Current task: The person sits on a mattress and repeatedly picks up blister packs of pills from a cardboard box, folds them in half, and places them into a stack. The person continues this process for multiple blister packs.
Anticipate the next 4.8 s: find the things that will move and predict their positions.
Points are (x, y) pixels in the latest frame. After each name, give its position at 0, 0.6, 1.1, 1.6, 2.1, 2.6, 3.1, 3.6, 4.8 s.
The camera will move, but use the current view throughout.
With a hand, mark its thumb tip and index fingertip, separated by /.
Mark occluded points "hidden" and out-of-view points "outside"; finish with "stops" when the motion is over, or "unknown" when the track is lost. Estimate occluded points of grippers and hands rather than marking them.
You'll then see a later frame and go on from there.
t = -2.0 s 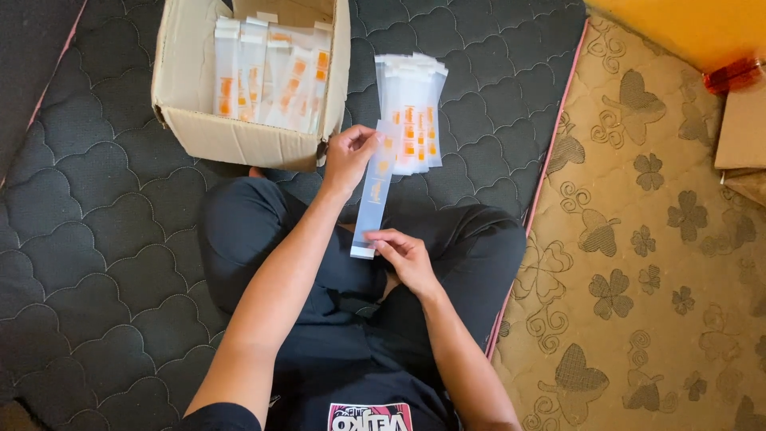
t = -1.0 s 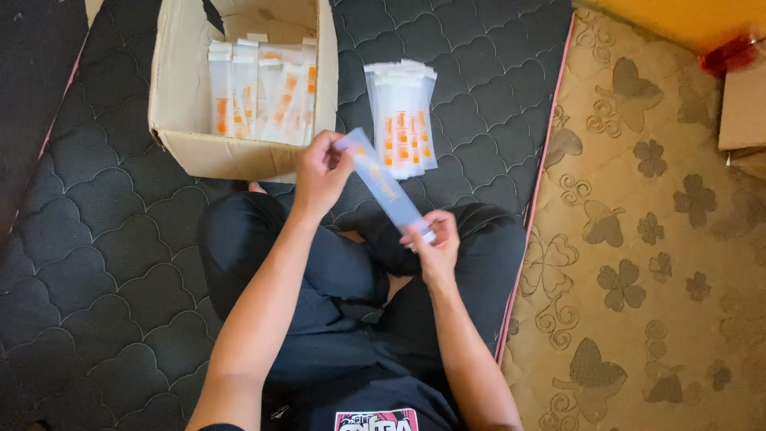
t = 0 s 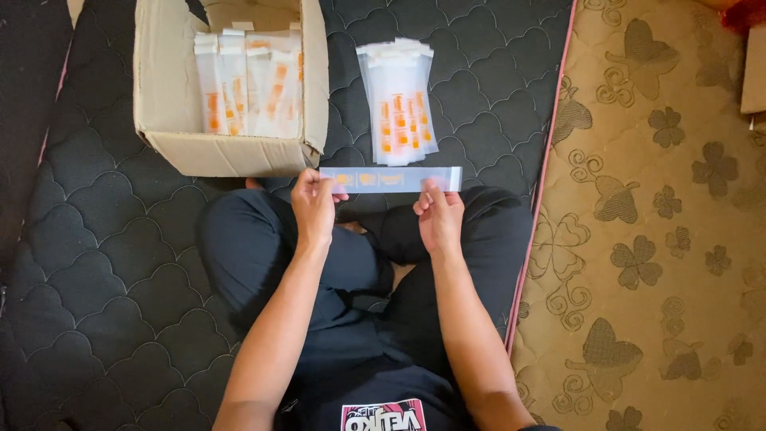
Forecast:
translucent plastic sleeve with orange print: (390, 180) (402, 180) (401, 182) (382, 177) (371, 176) (371, 178) (386, 167) (410, 191) (371, 171)
left hand: (332, 182)/(332, 183) (343, 188)/(345, 187) (393, 188)/(390, 171) (383, 131)/(387, 132) (373, 128)/(378, 132) (372, 130)/(376, 132) (356, 148)/(357, 146) (365, 188)/(364, 185) (324, 162)/(323, 160)
right hand: (428, 181)/(432, 184) (440, 179)/(443, 181) (399, 178)/(404, 175) (380, 200)/(383, 196) (372, 232)/(375, 230) (373, 234)/(375, 232) (413, 204)/(414, 202) (380, 189)/(385, 194) (429, 173)/(432, 171)

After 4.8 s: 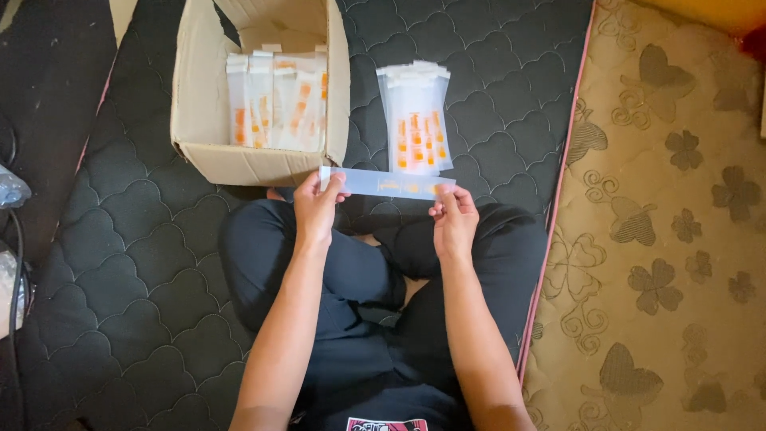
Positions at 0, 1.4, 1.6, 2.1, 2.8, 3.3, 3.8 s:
translucent plastic sleeve with orange print: (388, 184) (399, 211) (397, 200) (393, 199) (389, 205) (406, 237) (415, 216)
left hand: (343, 174)/(342, 172) (406, 164)/(409, 167) (394, 141)/(395, 146) (393, 143)/(395, 146) (379, 149)/(381, 151) (407, 212)/(400, 214) (408, 185)/(408, 182)
right hand: (444, 188)/(446, 186) (406, 186)/(419, 162) (395, 206)/(402, 183) (391, 242)/(395, 226) (393, 250)/(393, 248) (419, 239)/(420, 243) (441, 204)/(416, 201)

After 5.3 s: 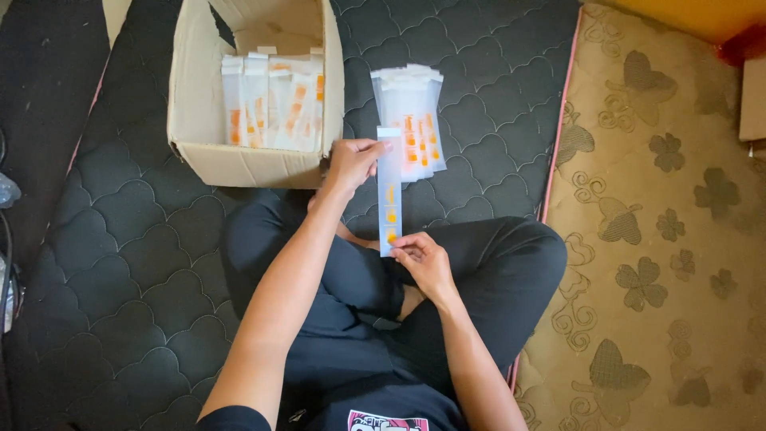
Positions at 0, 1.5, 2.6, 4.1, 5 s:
translucent plastic sleeve with orange print: (390, 192) (408, 128) hidden hidden hidden
translucent plastic sleeve with orange print: hidden hidden hidden (281, 121) (268, 46)
left hand: (387, 145)/(388, 148) (420, 103)/(397, 83) (272, 134)/(267, 123) (253, 112)/(260, 115) (240, 90)/(249, 84)
right hand: (395, 251)/(396, 240) (409, 175)/(416, 170) (298, 132)/(305, 135) (279, 114)/(280, 117) (262, 56)/(261, 51)

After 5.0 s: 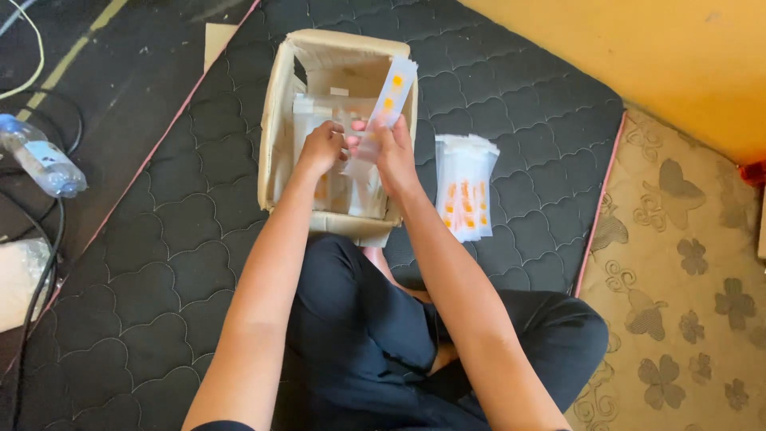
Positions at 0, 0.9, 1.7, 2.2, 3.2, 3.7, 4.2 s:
translucent plastic sleeve with orange print: (385, 111) (456, 149) (470, 257) (482, 269) (476, 259) (499, 275) (491, 290)
left hand: (336, 138)/(342, 132) (413, 197)/(400, 151) (444, 259)/(438, 261) (433, 262)/(432, 264) (428, 252)/(429, 252) (449, 278)/(447, 271) (501, 272)/(493, 265)
right hand: (378, 119)/(377, 113) (457, 144)/(459, 133) (452, 257)/(456, 260) (525, 278)/(527, 279) (517, 269)/(519, 267) (543, 270)/(545, 271) (492, 268)/(509, 247)

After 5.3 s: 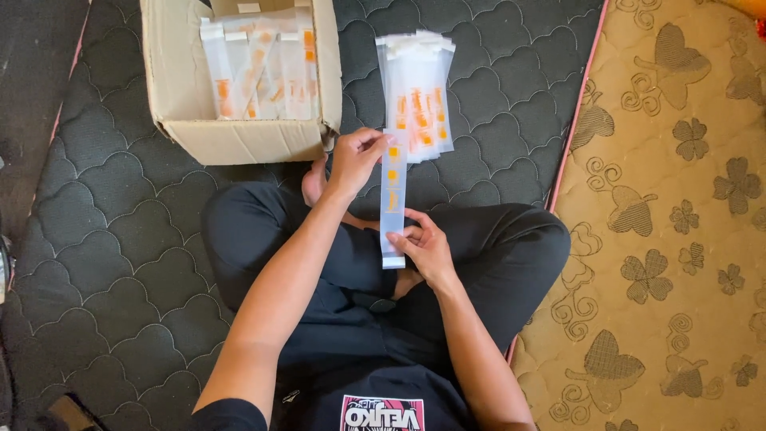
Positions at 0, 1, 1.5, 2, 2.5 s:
translucent plastic sleeve with orange print: (393, 199) (430, 200) (422, 190) (415, 184) (415, 182)
left hand: (392, 139)/(392, 144) (367, 190)/(365, 184) (364, 188)/(357, 186) (351, 181)/(347, 180) (350, 176)/(349, 174)
right hand: (390, 238)/(401, 210) (448, 204)/(448, 200) (431, 188)/(437, 190) (453, 186)/(458, 186) (458, 185)/(460, 184)

